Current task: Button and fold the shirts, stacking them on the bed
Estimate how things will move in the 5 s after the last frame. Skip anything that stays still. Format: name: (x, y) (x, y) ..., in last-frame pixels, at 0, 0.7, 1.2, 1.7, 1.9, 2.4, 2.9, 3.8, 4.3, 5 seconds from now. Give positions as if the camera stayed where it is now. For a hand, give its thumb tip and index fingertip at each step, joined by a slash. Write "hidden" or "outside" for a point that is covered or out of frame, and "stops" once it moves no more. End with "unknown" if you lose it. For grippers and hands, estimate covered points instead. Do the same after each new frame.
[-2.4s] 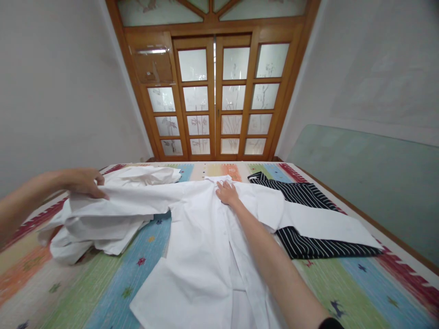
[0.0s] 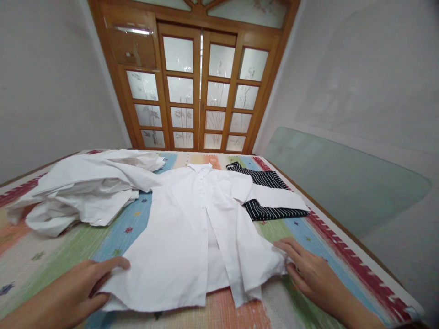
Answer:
white long-sleeved button-up shirt: (204, 218) (205, 219) (206, 221) (200, 220) (200, 220) (202, 220) (203, 221) (194, 224) stops
left hand: (103, 289)/(122, 269) (143, 297)/(156, 263) (216, 205)/(210, 196) (200, 191)/(200, 178) (197, 196)/(199, 182) (208, 209)/(189, 186) (193, 232)/(193, 214) (115, 300)/(122, 287) (92, 301)/(108, 280) (95, 303)/(110, 287)
right hand: (292, 260)/(274, 248) (293, 275)/(264, 256) (300, 275)/(276, 266) (292, 282)/(276, 277) (291, 275)/(274, 264) (291, 279)/(277, 265) (297, 278)/(277, 265) (294, 273)/(285, 273) (302, 280)/(286, 264) (221, 322)/(223, 303)

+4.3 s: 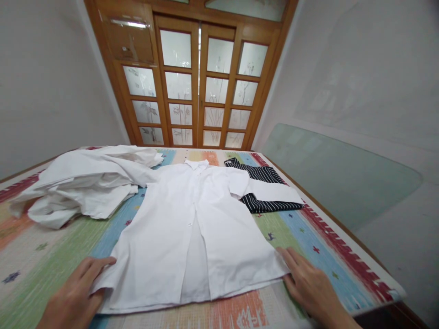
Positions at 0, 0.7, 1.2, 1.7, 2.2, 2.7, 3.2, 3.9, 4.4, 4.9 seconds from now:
left hand: (95, 287)/(110, 269) (98, 289)/(112, 275) (88, 296)/(108, 277) (85, 295)/(107, 279) (73, 301)/(102, 280) (75, 303)/(107, 282) unknown
right hand: (293, 266)/(279, 252) (216, 303)/(219, 286) (173, 296)/(178, 294) (181, 289)/(185, 290) (192, 296)/(193, 290) (194, 302)/(195, 294) (208, 263)/(198, 262) (199, 274)/(193, 269) (197, 321)/(200, 297) (196, 318)/(202, 303)

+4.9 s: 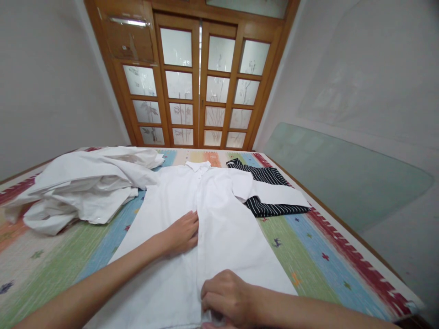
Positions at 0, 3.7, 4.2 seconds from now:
white long-sleeved button-up shirt: (199, 223) (197, 211) (199, 215)
left hand: (200, 236)/(212, 226) (198, 176)/(197, 166) (198, 178)/(198, 175)
right hand: outside/(206, 316) (204, 254)/(199, 251) (207, 170)/(200, 167)

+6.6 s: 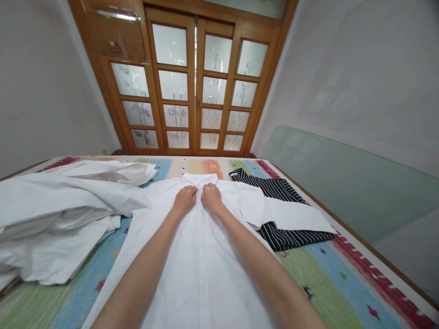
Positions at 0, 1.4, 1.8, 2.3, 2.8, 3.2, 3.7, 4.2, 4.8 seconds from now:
right hand: (205, 192)/(203, 189) (249, 193)/(251, 191) (255, 183)/(258, 183) (259, 176)/(265, 175) (257, 189)/(256, 188) (225, 191)/(227, 187) (217, 199)/(222, 190) (217, 198)/(225, 190) (214, 196)/(217, 188)

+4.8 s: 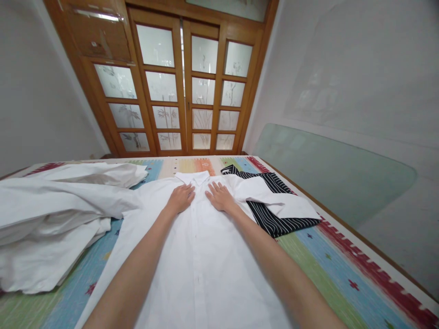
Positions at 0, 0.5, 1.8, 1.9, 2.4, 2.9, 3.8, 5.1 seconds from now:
left hand: (193, 194)/(195, 189) (193, 193)/(194, 189) (192, 191)/(189, 183) (193, 191)/(190, 182) (193, 192)/(194, 185) (191, 191)/(193, 181) (185, 189)/(188, 185) (193, 182)/(193, 182)
right hand: (206, 193)/(209, 185) (204, 184)/(209, 178) (199, 181)/(201, 177) (199, 181)/(201, 176) (197, 181)/(205, 175) (198, 181)/(204, 176) (191, 184)/(192, 183) (197, 178)/(194, 181)

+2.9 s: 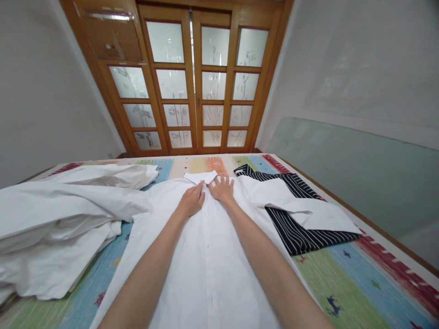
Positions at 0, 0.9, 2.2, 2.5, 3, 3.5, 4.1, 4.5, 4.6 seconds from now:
left hand: (202, 194)/(204, 182) (196, 191)/(199, 186) (204, 184)/(204, 183) (203, 184)/(204, 184) (201, 182)/(202, 181) (201, 182)/(198, 181) (204, 179)/(204, 180) stops
right hand: (209, 182)/(216, 176) (203, 186)/(203, 184) stops

